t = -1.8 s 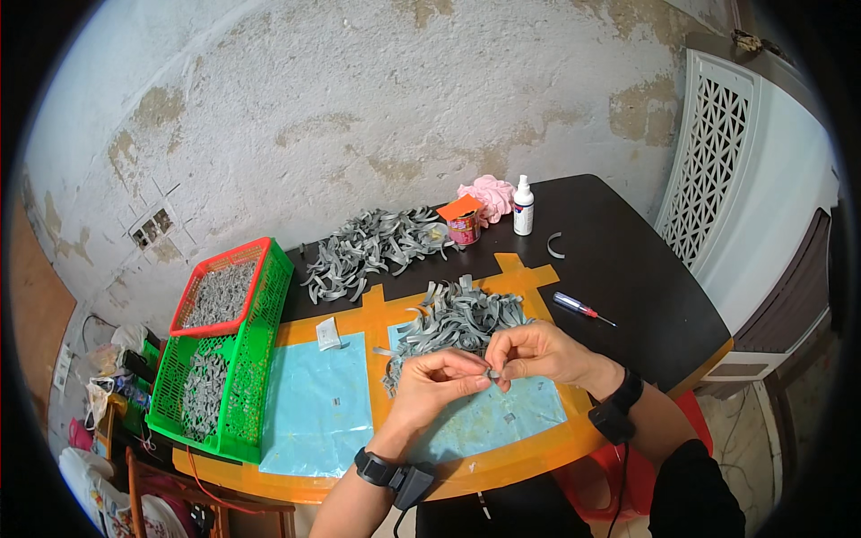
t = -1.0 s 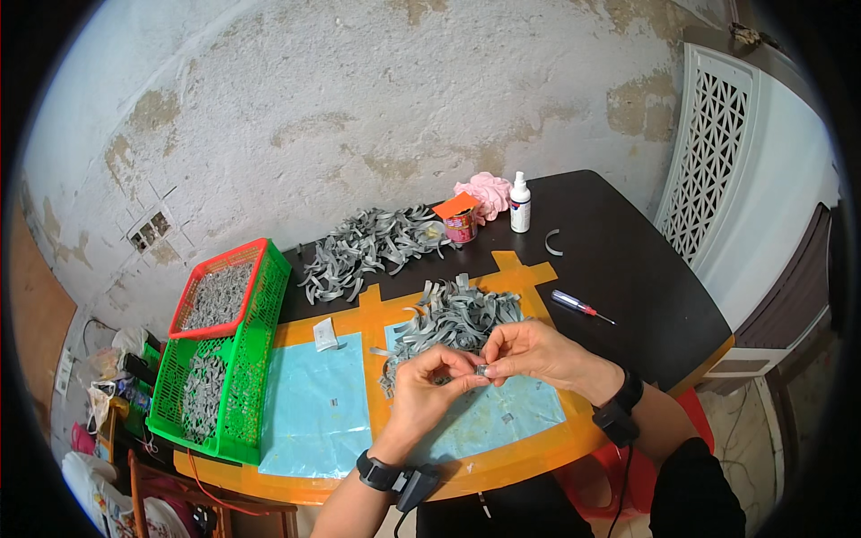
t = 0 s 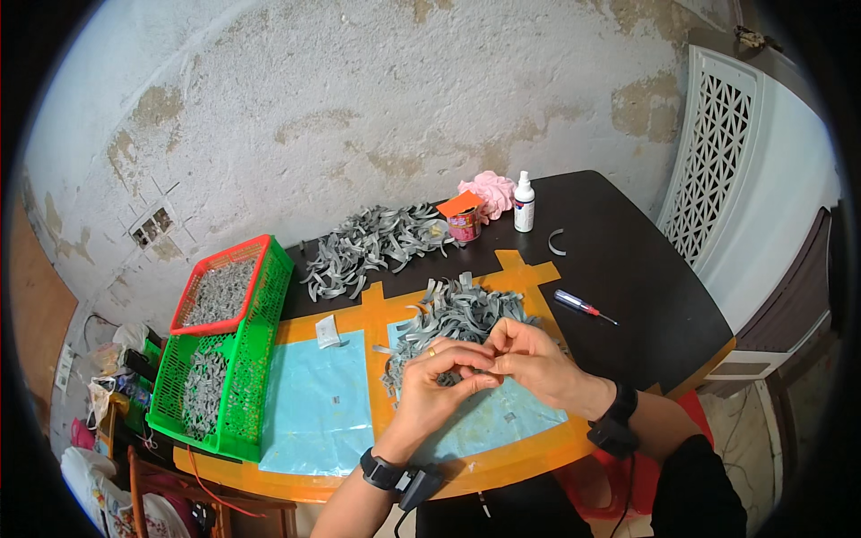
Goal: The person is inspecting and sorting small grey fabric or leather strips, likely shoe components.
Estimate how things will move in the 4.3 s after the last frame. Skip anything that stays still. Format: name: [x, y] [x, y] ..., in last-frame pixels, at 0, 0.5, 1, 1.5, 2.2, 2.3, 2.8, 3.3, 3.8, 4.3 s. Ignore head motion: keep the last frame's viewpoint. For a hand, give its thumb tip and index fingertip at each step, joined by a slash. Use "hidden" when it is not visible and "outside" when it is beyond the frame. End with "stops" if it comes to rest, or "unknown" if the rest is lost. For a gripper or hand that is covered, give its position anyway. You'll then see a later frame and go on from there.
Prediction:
small grey fabric strip: [490, 370] [489, 374] [485, 371] [480, 363] [491, 379] [492, 376] [483, 364] [493, 371] [330, 312] hidden
left hand: [494, 378]/[490, 363] [489, 382]/[485, 365] [488, 380]/[480, 360] [478, 368]/[470, 350] [487, 376]/[479, 349] [488, 372]/[475, 349] [474, 358]/[458, 338] [492, 367]/[476, 355] [322, 319]/[322, 309] [262, 354]/[255, 336]
right hand: [494, 364]/[500, 350] [498, 374]/[505, 353] [496, 372]/[510, 352] [492, 367]/[482, 358] [489, 386]/[494, 372] [490, 384]/[496, 371] [488, 373]/[487, 358] [495, 372]/[507, 364] [502, 360]/[488, 347] [492, 344]/[489, 340]

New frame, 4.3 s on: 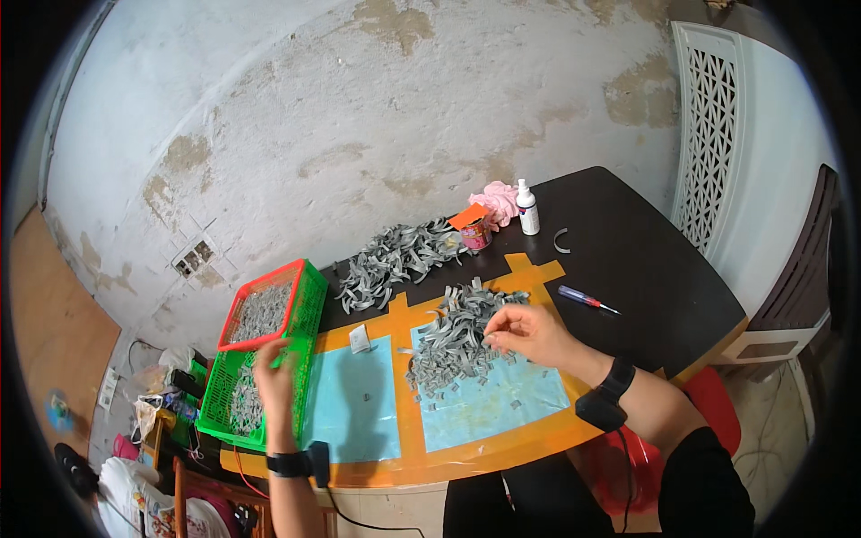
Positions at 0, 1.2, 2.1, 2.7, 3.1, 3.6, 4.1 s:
left hand: [299, 362]/[292, 347] [479, 355]/[473, 341] [482, 362]/[464, 343] [485, 364]/[469, 345] [486, 363]/[473, 344] [487, 364]/[480, 348] [488, 365]/[481, 349]

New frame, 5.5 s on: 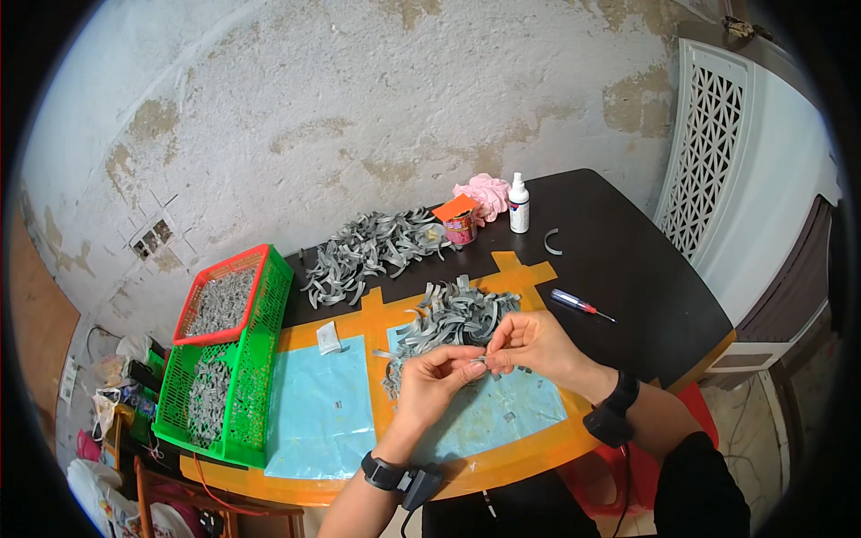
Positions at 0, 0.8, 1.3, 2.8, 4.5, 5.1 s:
right hand: [493, 357]/[499, 351] [497, 377]/[491, 369] [499, 366]/[492, 363] [494, 358]/[493, 358] stops

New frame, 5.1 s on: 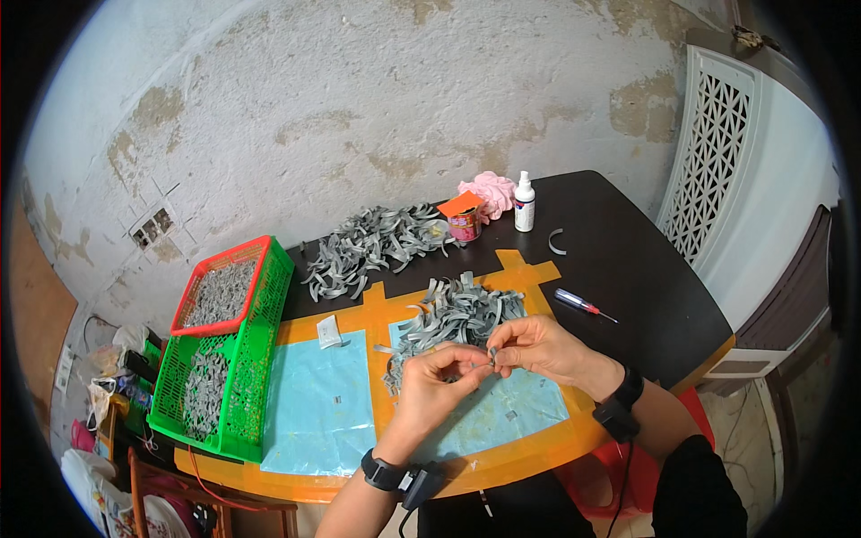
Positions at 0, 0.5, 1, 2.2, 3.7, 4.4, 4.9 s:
left hand: [486, 371]/[485, 363] [484, 367]/[477, 352] [486, 370]/[474, 352] [488, 371]/[479, 346] [488, 374]/[475, 336] [484, 364]/[474, 345] [478, 373]/[471, 336]
right hand: [500, 356]/[493, 353] [501, 353]/[491, 353] [502, 356]/[493, 355] [499, 362]/[496, 350] [494, 364]/[499, 354] [498, 360]/[501, 337] [493, 369]/[502, 346]

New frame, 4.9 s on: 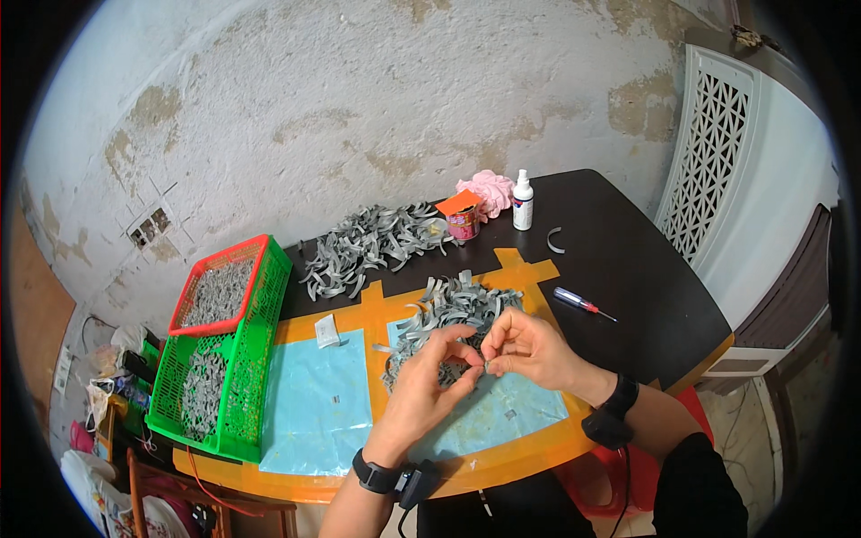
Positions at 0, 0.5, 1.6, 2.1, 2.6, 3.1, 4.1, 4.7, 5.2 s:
small grey fabric strip: [486, 363] [480, 357] [483, 365] [283, 307] hidden hidden hidden hidden hidden
small grey fabric strip: hidden hidden hidden hidden [476, 351] [486, 337] [482, 356] stops
left hand: [478, 372]/[471, 335] [478, 367]/[472, 343] [478, 363]/[469, 345] [273, 315]/[269, 307] [240, 360]/[233, 345] [479, 389]/[467, 383] [473, 358]/[477, 352] [476, 362]/[472, 347] [476, 363]/[467, 346]
right hand: [493, 368]/[502, 345] [491, 358]/[488, 356] [493, 361]/[489, 364] [505, 369]/[491, 371] [494, 349]/[491, 347] [497, 332]/[492, 332] [493, 348]/[485, 348] [491, 353]/[484, 350] [495, 351]/[493, 346]

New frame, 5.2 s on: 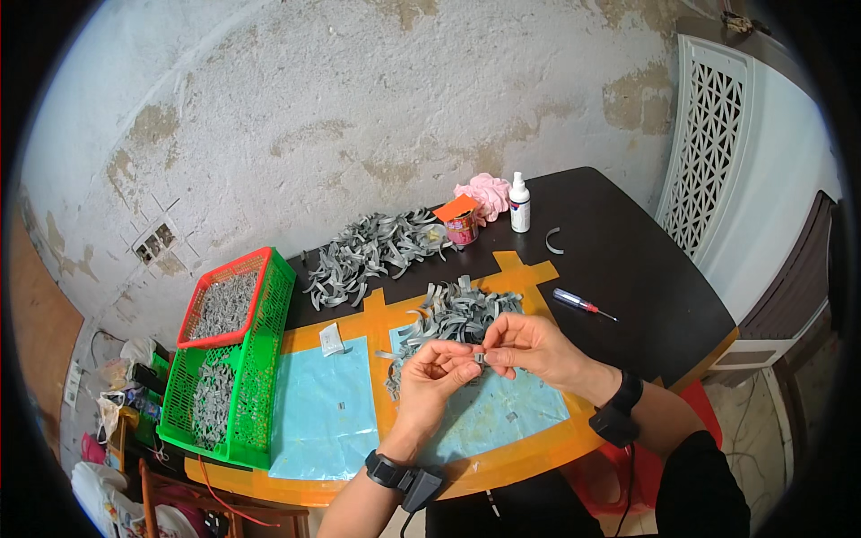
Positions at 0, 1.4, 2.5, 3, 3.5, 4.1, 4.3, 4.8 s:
right hand: [493, 354]/[492, 350] [495, 349]/[497, 340] [496, 355]/[494, 332] [495, 359]/[493, 345] [500, 366]/[491, 364] stops

